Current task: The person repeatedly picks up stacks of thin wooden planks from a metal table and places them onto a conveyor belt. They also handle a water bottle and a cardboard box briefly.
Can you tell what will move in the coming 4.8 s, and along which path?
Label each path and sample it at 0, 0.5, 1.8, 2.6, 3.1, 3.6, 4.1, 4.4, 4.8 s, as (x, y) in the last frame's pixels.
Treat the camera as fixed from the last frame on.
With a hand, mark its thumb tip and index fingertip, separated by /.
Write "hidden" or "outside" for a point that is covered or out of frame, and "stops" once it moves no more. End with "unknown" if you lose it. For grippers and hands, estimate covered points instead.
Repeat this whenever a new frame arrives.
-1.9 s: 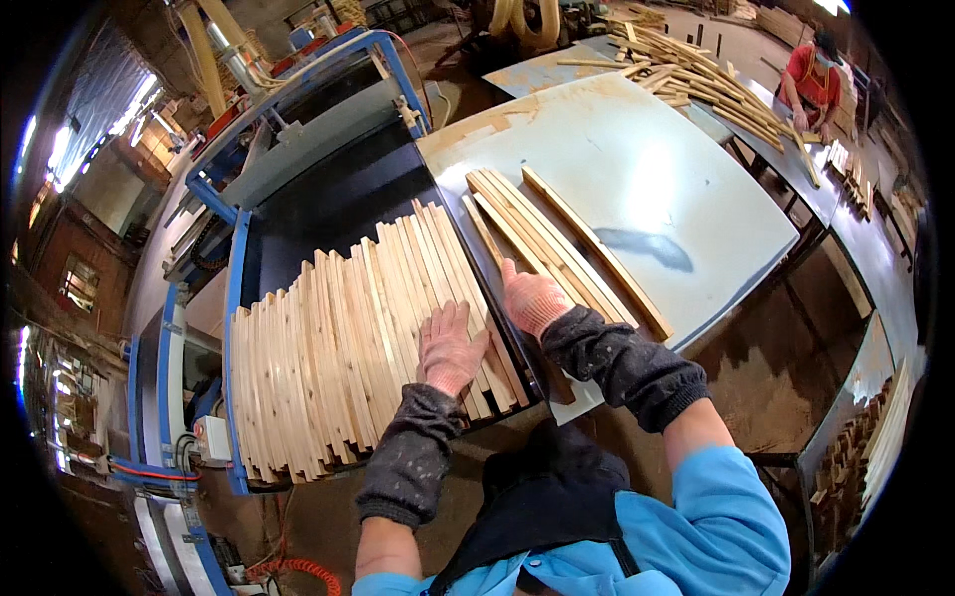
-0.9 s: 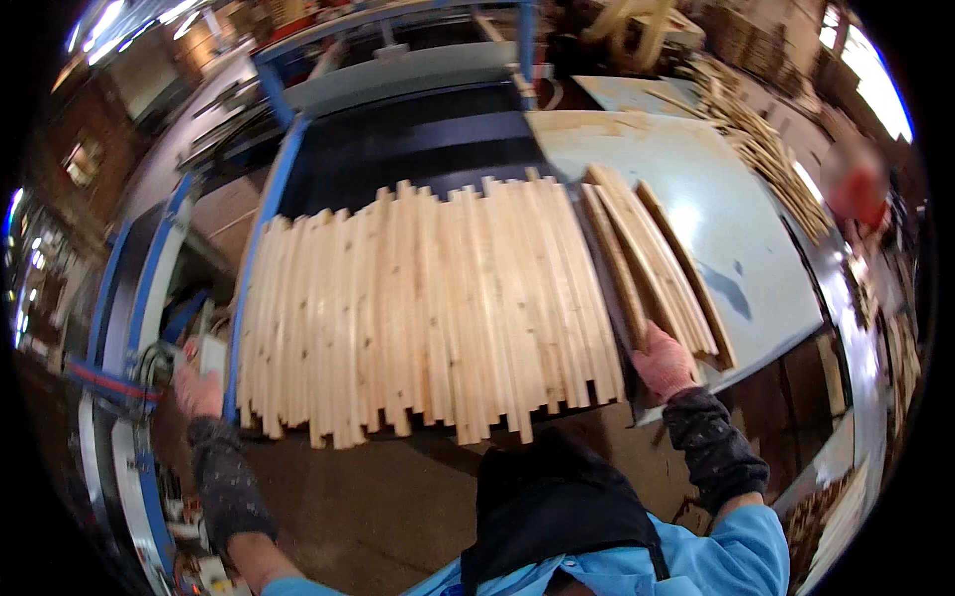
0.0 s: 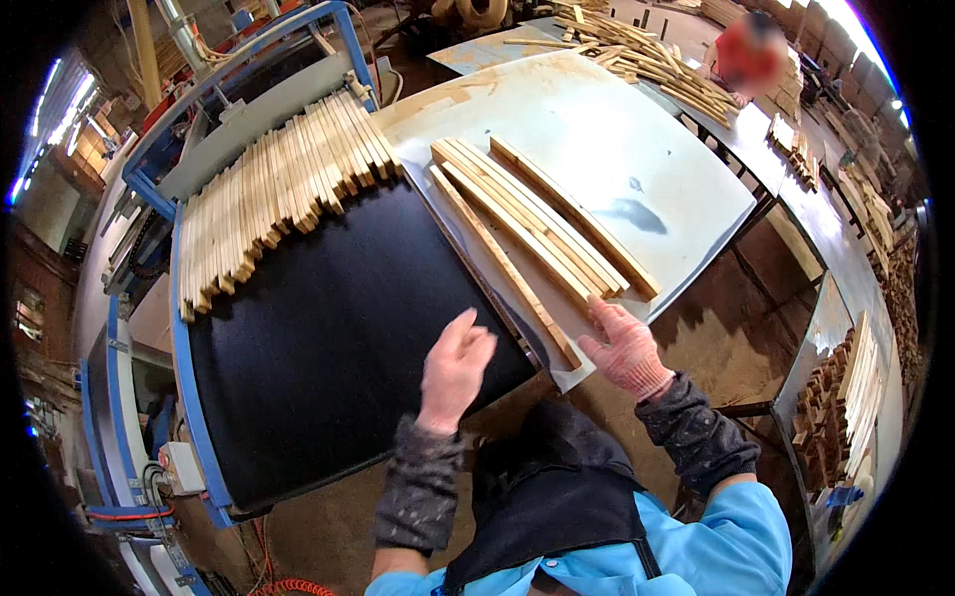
wide tan wooden plank: (504, 268) (497, 279) (635, 282) (785, 337) (880, 401) (884, 419) (873, 398) stops
dark brown wooden plank: (576, 216) (573, 215) (664, 276) (785, 351) (879, 407) (887, 414) (875, 392) stops
small bundle of pale planks: (530, 222) (530, 222) (530, 222) (530, 222) (530, 222) (530, 222) (530, 222) (530, 222) (384, 237)
left hand: (487, 337)/(469, 314) (499, 307)/(498, 291) (641, 319)/(631, 281) (774, 382)/(765, 343) (856, 406)/(864, 390) (868, 403)/(876, 398) (752, 360)/(745, 338) (548, 286)/(496, 263) (410, 252)/(372, 211)
right hand: (581, 339)/(592, 296) (630, 283)/(635, 249) (660, 390)/(666, 364) (722, 445)/(750, 412) (801, 423)/(809, 422) (740, 463)/(744, 470) (741, 418)/(747, 398) (697, 378)/(696, 351) (575, 397)/(583, 368)

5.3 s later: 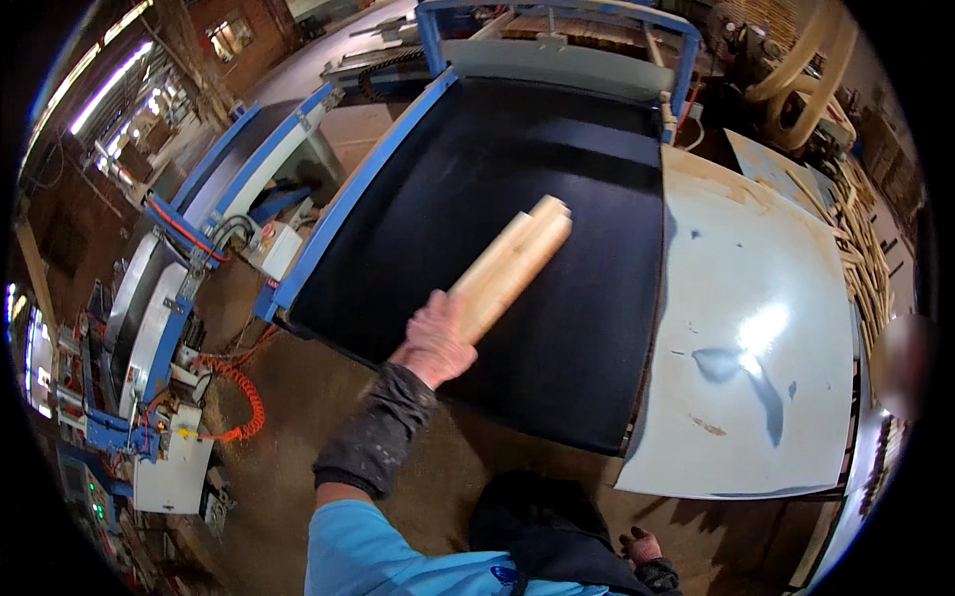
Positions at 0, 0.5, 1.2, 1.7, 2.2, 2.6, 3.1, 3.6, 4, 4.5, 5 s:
small bundle of pale planks: (495, 280) (341, 231) hidden hidden hidden hidden hidden hidden hidden hidden hidden
left hand: (462, 342)/(457, 298) (337, 269)/(314, 245) (639, 363)/(650, 342) (744, 557)/(749, 541) (787, 521)/(783, 509) (828, 511)/(826, 504) (848, 488)/(843, 482) (883, 439)/(884, 427) (886, 440)/(888, 425) stops
right hand: (621, 539)/(633, 529) (634, 536)/(643, 530) (621, 558)/(626, 558) (663, 586)/(660, 582) (709, 574)/(711, 571) (760, 564)/(752, 567) (835, 516)/(829, 522) unknown

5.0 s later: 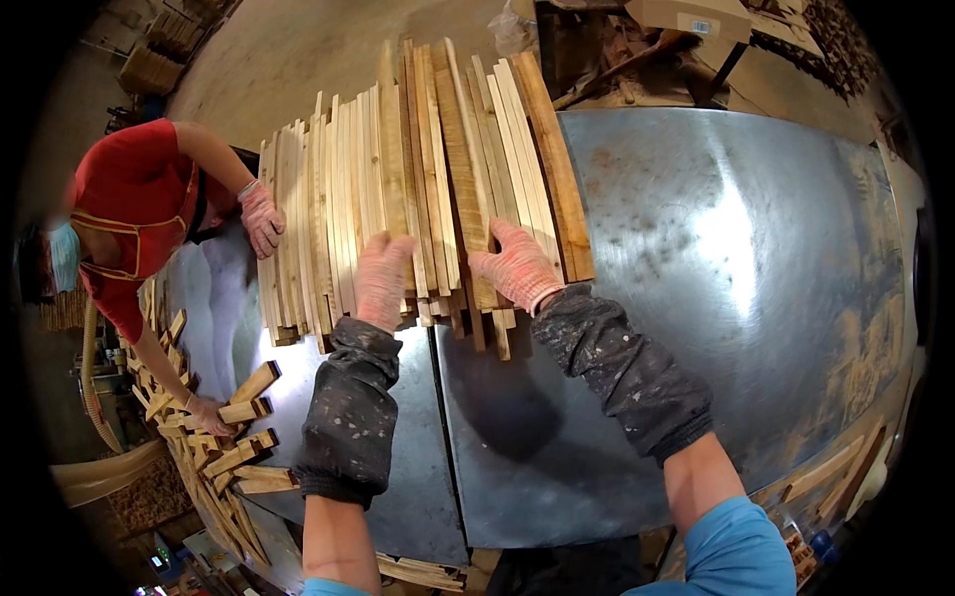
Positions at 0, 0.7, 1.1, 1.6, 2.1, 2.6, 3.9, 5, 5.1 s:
bundle of yellowish-brown planks: (437, 179) (446, 204) (477, 301) (485, 308) (541, 475) (579, 550) (571, 531) outside outside
narrow pale wooden plank: hidden (469, 161) (506, 265) (510, 282) (569, 430) (598, 517) outside hidden hidden
left hand: (408, 236)/(398, 233) (460, 287)/(443, 264) (501, 393)/(477, 364) (508, 379)/(487, 346) (552, 530)/(536, 483) (558, 556)/(553, 526) (552, 527)/(533, 505) outside outside
right hand: (469, 255)/(484, 234) (482, 271)/(507, 268) (529, 392)/(560, 349) (522, 371)/(545, 325) (553, 519)/(585, 473) (560, 556)/(580, 531) outside outside outside

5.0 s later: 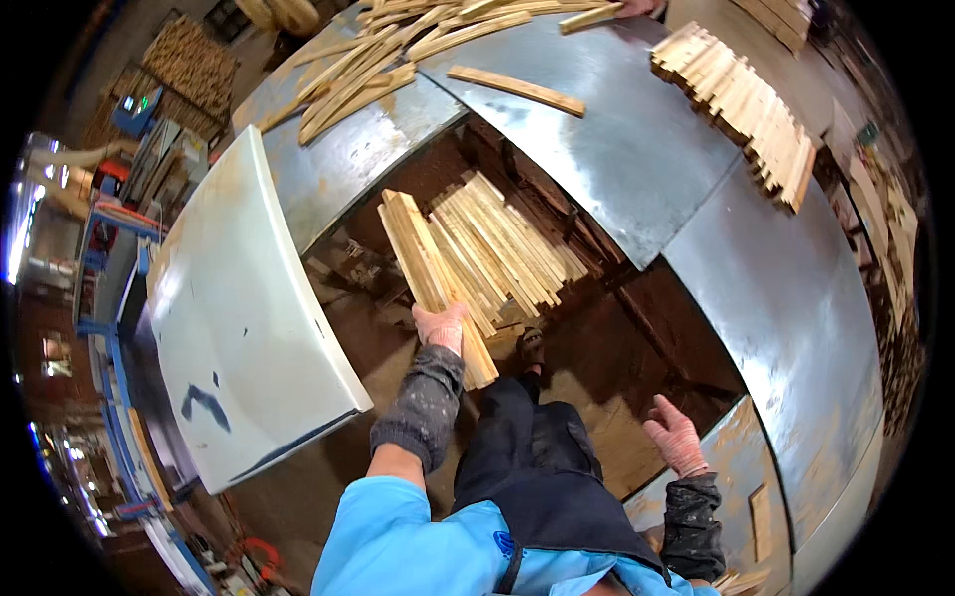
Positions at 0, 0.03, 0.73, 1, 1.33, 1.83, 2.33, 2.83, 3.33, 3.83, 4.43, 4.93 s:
bundle of yellowish-brown planks: (434, 286) (430, 283) (410, 277) (411, 279) (416, 283) (404, 287) (421, 283) (424, 262) stops
wide stack of pale planks: hidden hidden hidden hidden hidden hidden hidden (755, 125) (755, 125) (757, 140) (754, 144) (746, 149)
left hand: (461, 303)/(425, 299) (453, 302)/(417, 302) (429, 295)/(390, 301) (435, 301)/(398, 306) (436, 300)/(410, 307) (413, 302)/(395, 307) (420, 296)/(397, 298) (568, 255)/(565, 253) (693, 148)/(676, 136) (679, 115)/(667, 99) (699, 137)/(698, 113) (699, 165)/(692, 141)
right hand: (647, 424)/(658, 399) (640, 420)/(650, 395) (593, 385)/(602, 369) (590, 381)/(598, 366) (586, 383)/(595, 371) (570, 370)/(578, 359) (562, 354)/(572, 341) (640, 338)/(647, 329) (778, 237)/(789, 242) (789, 200)/(791, 204) (793, 186)/(804, 201) (784, 198)/(789, 212)

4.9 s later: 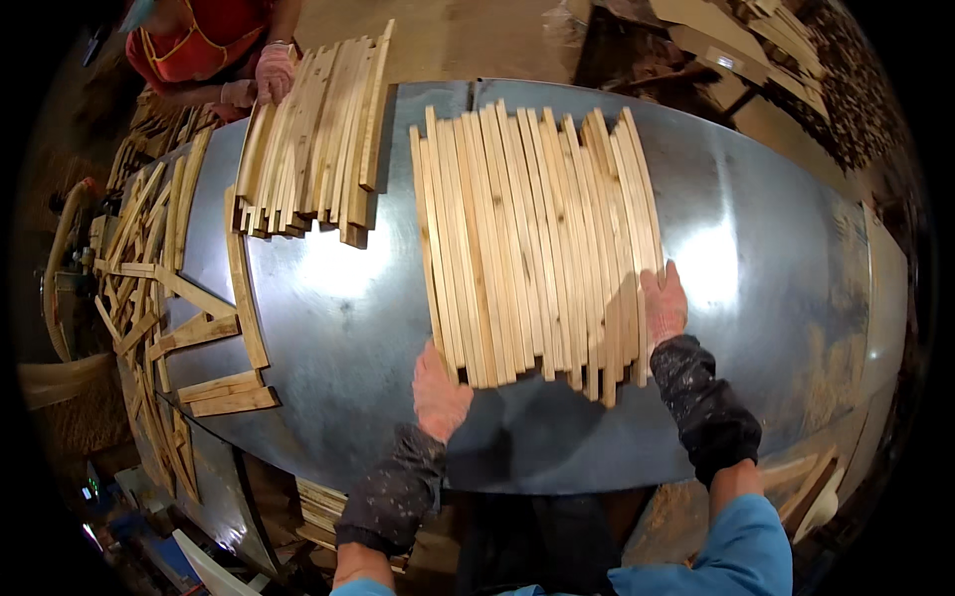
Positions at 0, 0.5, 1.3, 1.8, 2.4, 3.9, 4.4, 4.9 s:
wide stack of pale planks: (537, 250) (536, 256) (540, 284) (529, 114) stops
golden-brown wooden plank: (428, 253) (436, 276) (417, 294) (438, 271) (828, 270) (830, 459) hidden hidden
left hand: (462, 383)/(435, 341) (474, 398)/(451, 363) (435, 386)/(433, 372) (459, 416)/(454, 392) (592, 232)/(599, 219) (536, 268)/(541, 263) (524, 274)/(524, 266) (425, 180)/(403, 173)
right hand: (648, 271)/(667, 262) (630, 286)/(650, 279) (627, 285)/(659, 278) (613, 270)/(592, 275) (815, 283)/(809, 292) (822, 460)/(833, 494) (858, 381)/(880, 387) (656, 140)/(674, 126)

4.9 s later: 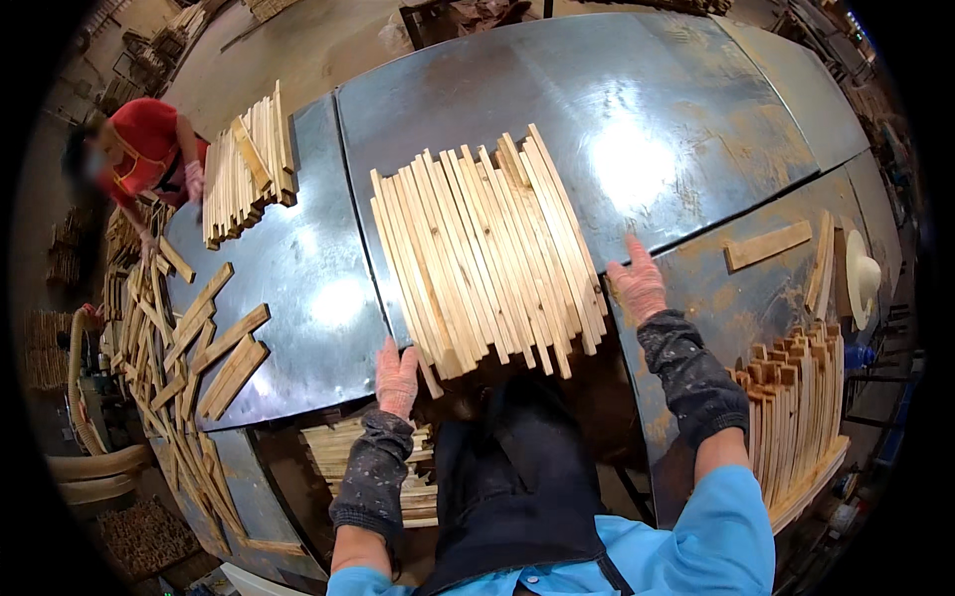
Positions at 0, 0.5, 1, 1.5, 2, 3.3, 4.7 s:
wide stack of pale planks: (488, 256) (484, 260) (487, 262) (424, 293) (363, 516) outside outside
left hand: (413, 351)/(390, 338) (412, 301)/(392, 294) (427, 308)/(420, 298) (392, 375)/(376, 348) (405, 573)/(366, 553) outside outside
right hand: (615, 264)/(632, 236) (567, 244)/(584, 220) (565, 248)/(568, 233) (532, 239)/(515, 225) (422, 431)/(369, 373) outside outside

